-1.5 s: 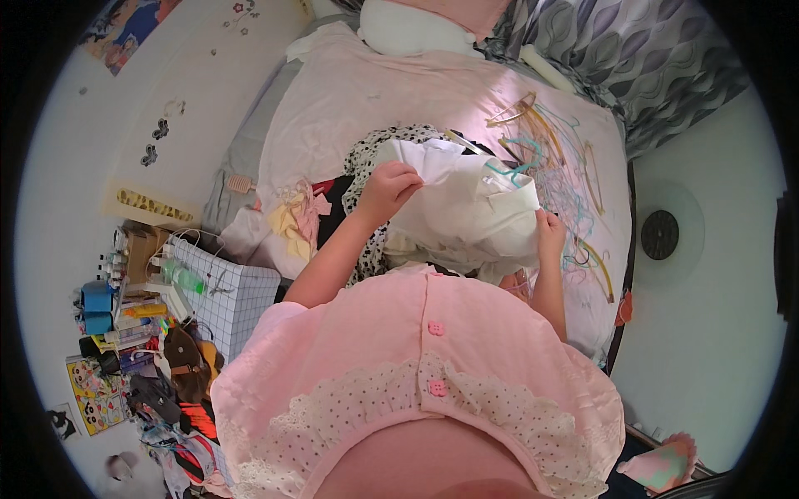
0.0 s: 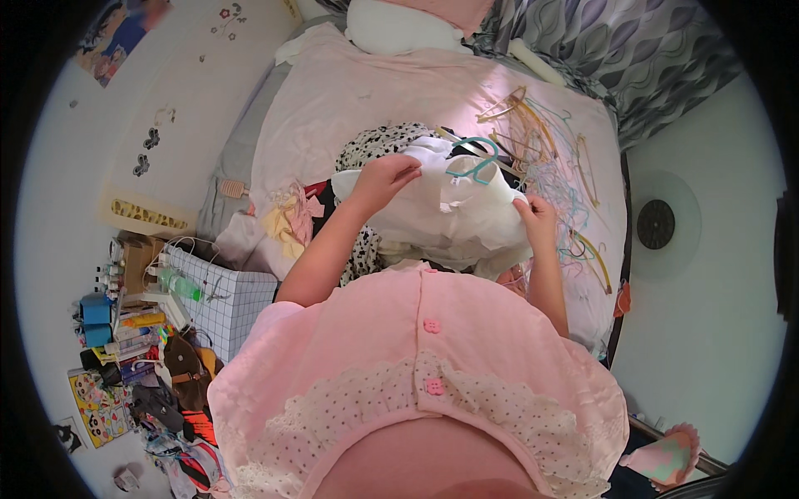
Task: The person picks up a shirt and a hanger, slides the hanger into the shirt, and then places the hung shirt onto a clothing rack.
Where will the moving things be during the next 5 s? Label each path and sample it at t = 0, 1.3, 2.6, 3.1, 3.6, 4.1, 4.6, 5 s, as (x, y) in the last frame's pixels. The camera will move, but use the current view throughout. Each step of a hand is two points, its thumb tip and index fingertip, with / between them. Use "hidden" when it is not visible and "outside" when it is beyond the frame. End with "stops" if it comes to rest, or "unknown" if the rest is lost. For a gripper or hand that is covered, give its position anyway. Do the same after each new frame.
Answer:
white collared shirt: (447, 210) (439, 214) (435, 216) (432, 215) (436, 217) (440, 215) (454, 222) (457, 226)
teal hanger: (472, 170) (432, 146) (445, 158) (430, 155) (446, 164) (460, 161) (494, 176) (511, 181)
left hand: (415, 175)/(415, 169) (386, 164)/(380, 162) (393, 167)/(390, 165) unknown
right hand: (515, 202)/(520, 207) (550, 218)/(552, 213) (503, 210)/(509, 202) (534, 204)/(540, 200) (514, 206)/(523, 197) (506, 197)/(510, 195) (531, 218)/(536, 216) (545, 226)/(549, 226)

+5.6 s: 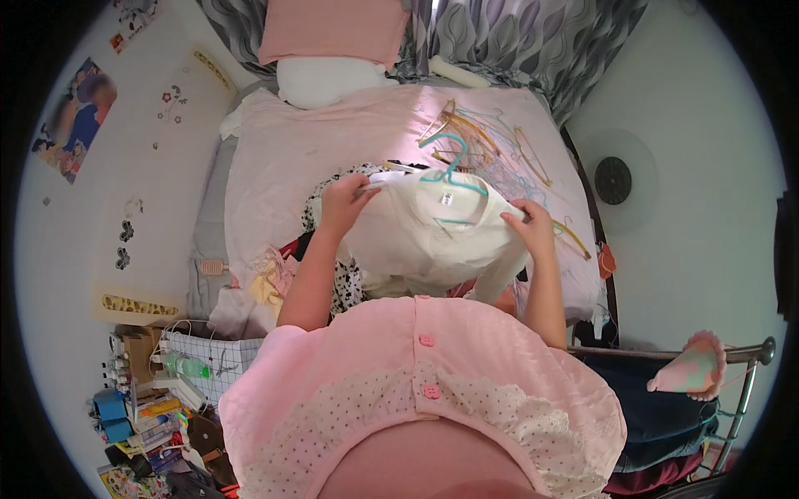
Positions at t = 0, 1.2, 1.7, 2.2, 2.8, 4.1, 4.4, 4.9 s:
white collared shirt: (434, 235) (378, 246) (393, 243) (403, 249) (397, 248) (400, 251) stops
teal hanger: (449, 171) (399, 189) (412, 183) (399, 190) (385, 197) (380, 205) stops
left hand: (377, 191)/(366, 189) (339, 219)/(330, 219) (358, 209)/(349, 209) (408, 230)/(401, 227) (386, 226)/(389, 224) (391, 233)/(392, 231) (394, 238)/(394, 228) (398, 239)/(398, 231)
right hand: (507, 216)/(514, 207) (410, 238)/(409, 220) (410, 234)/(409, 228) (401, 214)/(401, 216) (406, 232)/(406, 231) (413, 230)/(411, 227) (408, 236)/(406, 233) (408, 238)/(405, 238)

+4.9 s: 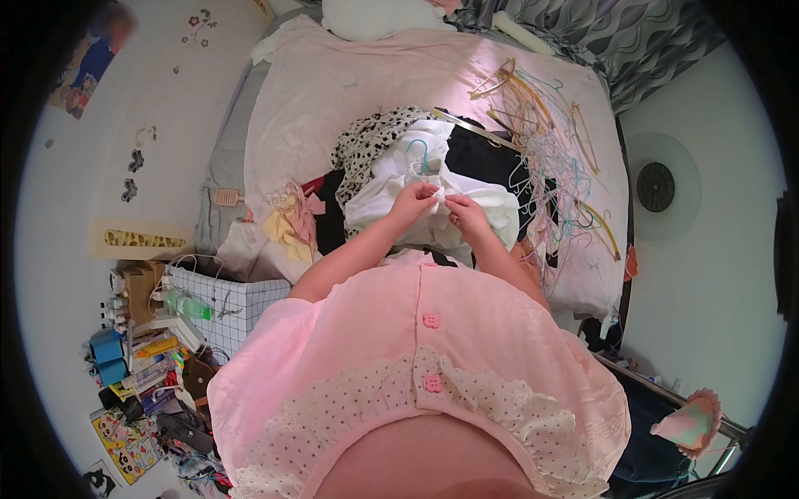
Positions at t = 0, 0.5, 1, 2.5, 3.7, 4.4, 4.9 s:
left hand: (436, 200)/(438, 190) (441, 204)/(442, 196) (440, 202)/(441, 195) (440, 198)/(438, 197) (438, 206)/(433, 204) (435, 205)/(430, 208) (441, 198)/(437, 197)

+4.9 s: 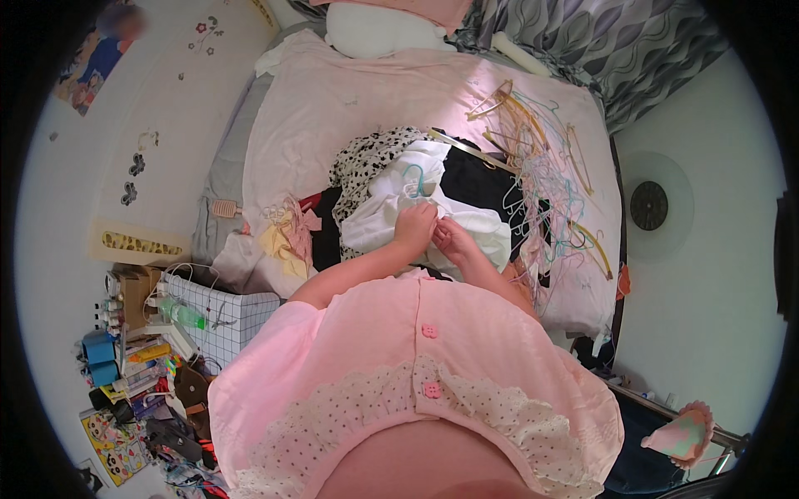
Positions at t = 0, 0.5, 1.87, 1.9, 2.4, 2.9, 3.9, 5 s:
white collared shirt: (432, 230) (431, 230) (429, 242) (428, 241) (431, 241) (430, 233) (440, 222) (443, 217)
teal hanger: (418, 186) (418, 186) (419, 195) (419, 194) (412, 200) (417, 205) (386, 166) (399, 170)
left hand: (437, 219)/(433, 218) (430, 221)/(425, 222) (398, 217)/(398, 216) (397, 215)/(397, 214) (394, 225)/(393, 217) (408, 205)/(404, 203) (373, 180)/(356, 182) (383, 184)/(380, 182)
right hand: (439, 221)/(440, 218) (433, 224)/(435, 221) (468, 230)/(470, 228) (469, 231)/(471, 228) (476, 251)/(477, 248) (488, 235)/(495, 223) (567, 220)/(564, 217) (539, 200)/(539, 191)

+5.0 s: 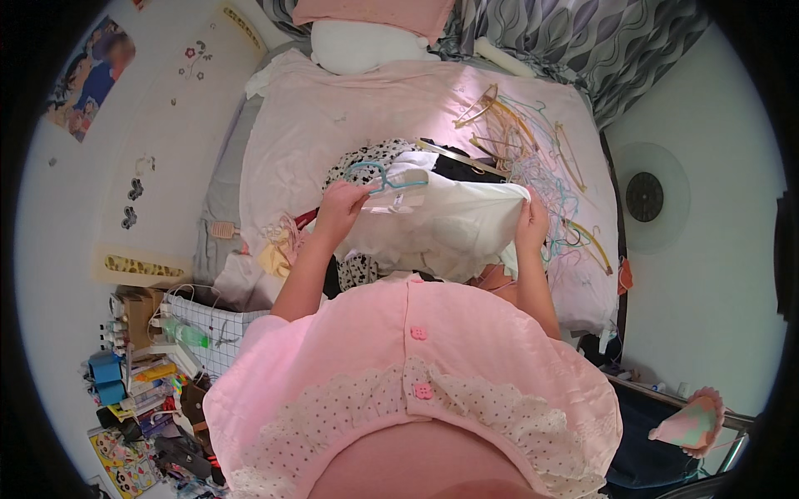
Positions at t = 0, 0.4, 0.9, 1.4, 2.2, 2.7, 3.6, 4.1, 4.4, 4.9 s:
teal hanger: (385, 182) (393, 190) (396, 190) (395, 185) (427, 188) (423, 183) (407, 180) (424, 181) (471, 178) (485, 171)
left hand: (369, 196)/(366, 195) (374, 203)/(373, 200) (374, 202)/(371, 200) (375, 202)/(375, 198) (395, 200)/(395, 193) (396, 199)/(398, 190) (381, 197)/(381, 190) (391, 196)/(388, 189) (364, 188)/(363, 182) (350, 176)/(352, 171)
right hand: (526, 201)/(525, 192) (533, 199)/(527, 199) (520, 201)/(511, 200) (497, 207)/(501, 209) (476, 218)/(480, 213) (477, 212)/(482, 205) (512, 209)/(514, 208) (490, 216)/(490, 210) (519, 216)/(518, 214) (532, 214)/(532, 212)

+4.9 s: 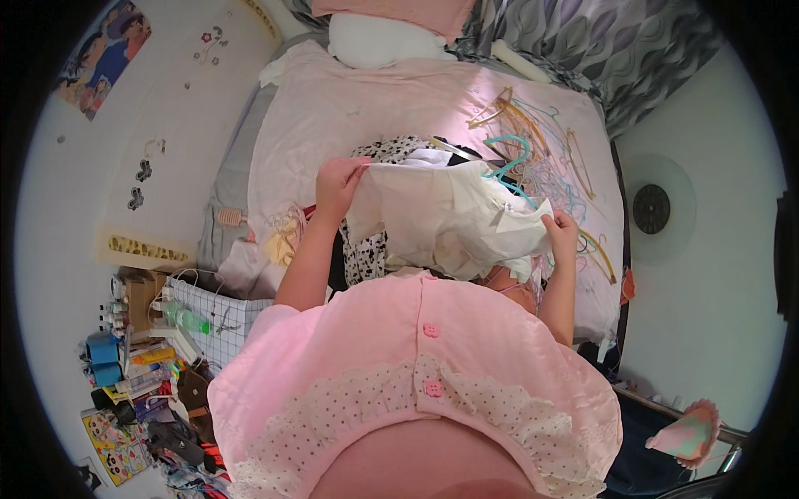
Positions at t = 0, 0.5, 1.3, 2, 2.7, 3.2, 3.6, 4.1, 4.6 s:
white collared shirt: (449, 218) (454, 214) (461, 227) (469, 265) (479, 439) (443, 488) outside outside outside
teal hanger: (499, 172) (527, 172) (488, 186) (485, 191) (564, 375) outside outside outside outside
left hand: (366, 168)/(367, 163) (359, 164)/(359, 166) (414, 178)/(418, 162) (436, 189)/(435, 182) (524, 355)/(528, 348) (479, 479)/(486, 476) (487, 491)/(493, 491) (491, 495)/(498, 495) outside/(507, 495)
right hand: (543, 217)/(543, 216) (562, 220)/(563, 216) (540, 231)/(544, 227) (527, 322)/(533, 315) outside/(485, 498) outside outside outside outside

